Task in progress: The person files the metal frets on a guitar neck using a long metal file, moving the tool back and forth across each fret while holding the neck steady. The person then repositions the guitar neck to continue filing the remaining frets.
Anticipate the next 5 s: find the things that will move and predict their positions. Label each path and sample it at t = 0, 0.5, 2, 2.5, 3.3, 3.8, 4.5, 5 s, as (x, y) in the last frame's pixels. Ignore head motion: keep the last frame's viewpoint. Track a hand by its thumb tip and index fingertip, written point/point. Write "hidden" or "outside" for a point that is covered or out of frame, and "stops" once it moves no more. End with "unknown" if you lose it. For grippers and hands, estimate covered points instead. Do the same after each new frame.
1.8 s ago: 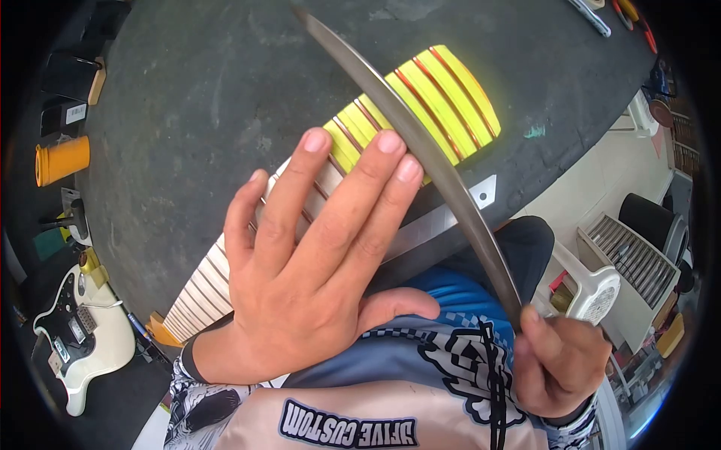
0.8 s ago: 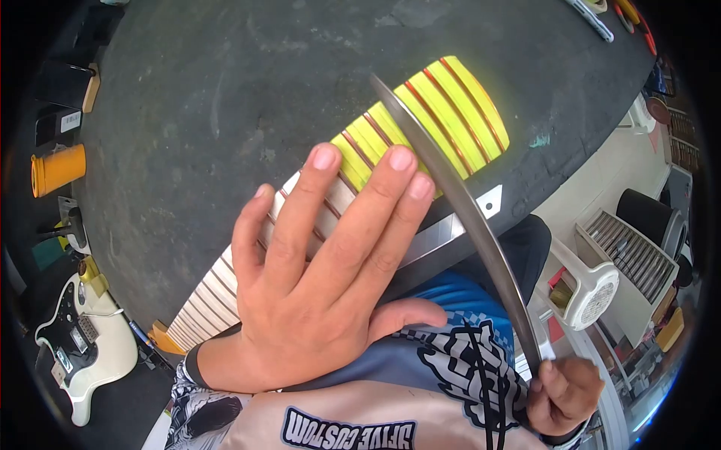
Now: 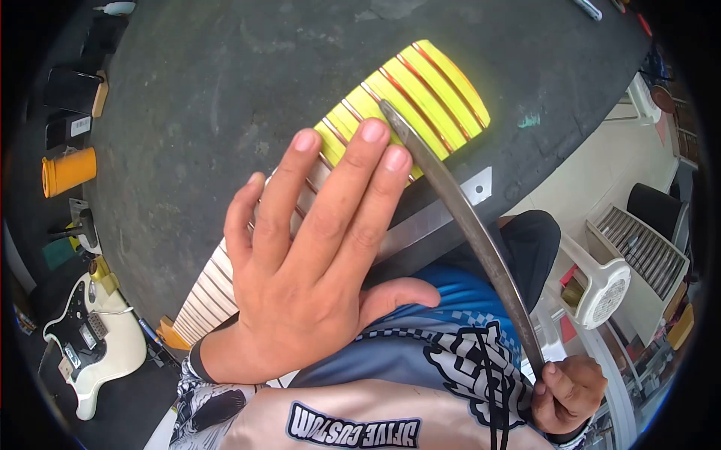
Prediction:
long metal file: (473, 229) (409, 138) (496, 197) (478, 230) (444, 165) (414, 124) (445, 141) (501, 236)
right hand: (542, 384)/(545, 364) (521, 329)/(510, 274) (548, 375)/(552, 354) (537, 384)/(538, 370) (532, 358)/(529, 327) (523, 335)/(513, 286) (530, 355)/(526, 314) (547, 386)/(542, 374)

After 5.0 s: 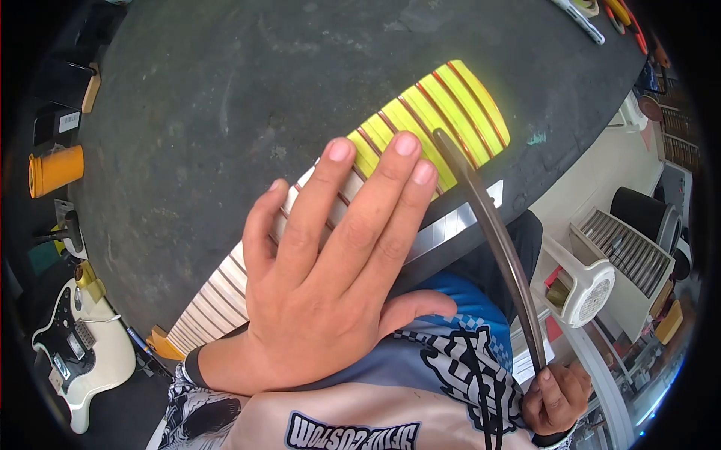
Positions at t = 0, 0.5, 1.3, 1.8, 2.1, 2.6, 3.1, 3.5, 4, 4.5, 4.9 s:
long metal file: (500, 242) (457, 177) (457, 181) (447, 149) (511, 233) (474, 206) (511, 230) (493, 249) (451, 181) (422, 141) (476, 234)
guitar neck with yellow and white tape: (344, 193) (347, 197) (347, 197) (347, 197) (351, 199) (353, 199) (358, 205) (353, 203) (352, 203) stops
right hand: (547, 379)/(544, 366) (528, 364)/(527, 334) (533, 361)/(529, 332) (533, 342)/(531, 309) (547, 379)/(547, 362) (534, 372)/(531, 351) (543, 375)/(548, 358) (540, 384)/(542, 367) (538, 353)/(533, 329) (530, 328)/(523, 291) (545, 372)/(544, 356)

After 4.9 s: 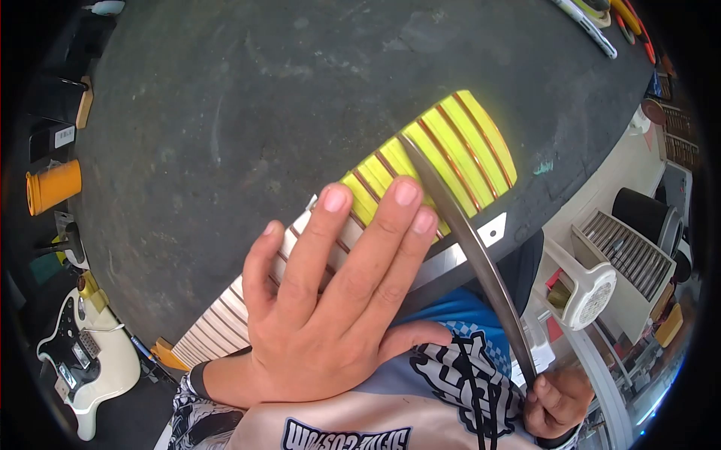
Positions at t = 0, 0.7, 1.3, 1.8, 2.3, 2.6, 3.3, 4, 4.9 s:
long metal file: (477, 254) (422, 186) (479, 239) (482, 233) (509, 250) (470, 177) (513, 242) (476, 188) (477, 226)
right hand: (539, 389)/(538, 378) (519, 358)/(520, 326) (536, 387)/(537, 374) (529, 388)/(529, 377) (535, 387)/(532, 377) (531, 374)/(524, 349) (540, 392)/(538, 378) (521, 373)/(523, 351) (526, 390)/(525, 373)

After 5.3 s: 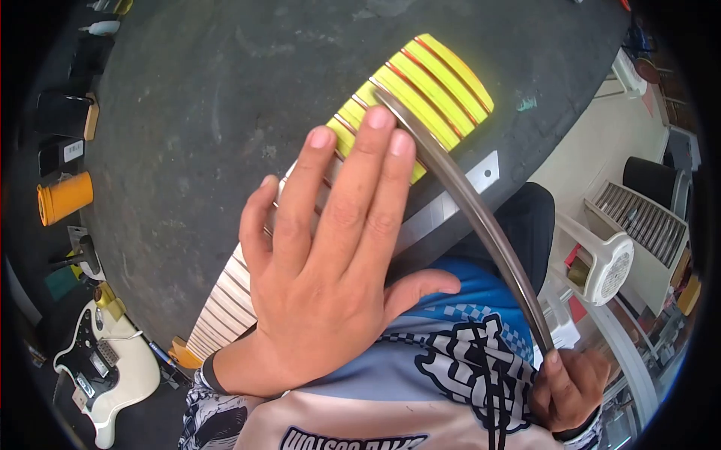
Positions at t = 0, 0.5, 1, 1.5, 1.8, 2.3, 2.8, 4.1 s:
long metal file: (478, 214) (464, 218) (464, 210) (574, 198) (581, 186) (593, 198) (518, 195) (483, 196)
guitar neck with yellow and white tape: (324, 186) (312, 183) (321, 182) (313, 193) (352, 225) (323, 206) (334, 203) (334, 197)
left hand: (454, 282)/(379, 140) (444, 279)/(369, 141) (455, 276)/(381, 135) (444, 267)/(381, 134) (420, 238)/(336, 111) (385, 192)/(330, 112) (424, 225)/(403, 162) (432, 233)/(403, 161)
right hand: (555, 370)/(552, 347) (548, 370)/(549, 347) (547, 370)/(550, 347) (569, 338)/(581, 318) (569, 312)/(577, 293) (574, 294)/(580, 276) (571, 337)/(573, 321) (559, 340)/(552, 324)

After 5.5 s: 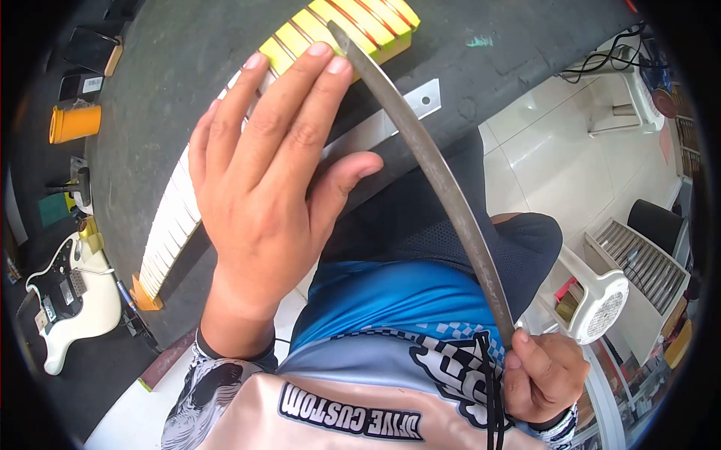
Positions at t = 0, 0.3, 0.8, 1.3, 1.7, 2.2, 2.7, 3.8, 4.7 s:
long metal file: (437, 171) (441, 180) (340, 36) (430, 152) (308, 17) (457, 166) (342, 44) (451, 166) (484, 165)
right hand: (514, 358)/(513, 333) (516, 365)/(518, 341) (437, 173)/(406, 100) (509, 348)/(512, 319) (421, 149)/(381, 77) (522, 362)/(521, 339) (463, 198)/(417, 117) (527, 358)/(523, 334) (528, 349)/(536, 327)

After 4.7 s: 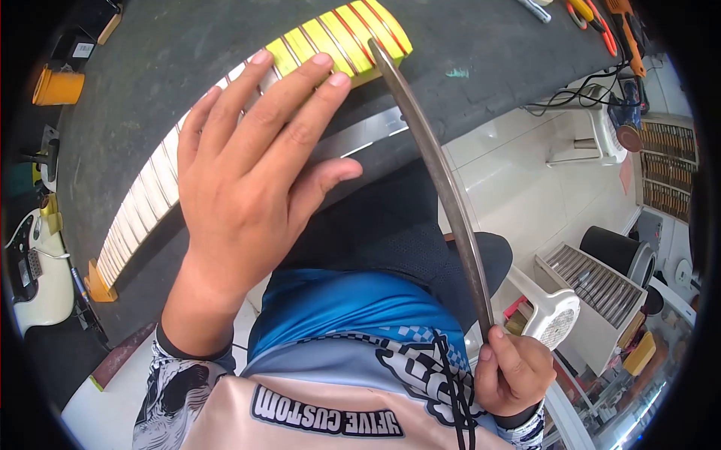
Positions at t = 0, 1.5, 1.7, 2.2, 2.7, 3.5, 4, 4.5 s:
long metal file: (445, 180) (431, 141) (413, 174) (387, 145) (374, 118) (421, 130) (400, 183) (347, 70)
right hand: (484, 348)/(491, 324) (478, 323)/(481, 296) (472, 348)/(470, 326) (457, 317)/(449, 279) (443, 269)/(432, 222) (486, 295)/(482, 255) (466, 349)/(468, 323) (409, 186)/(389, 131)

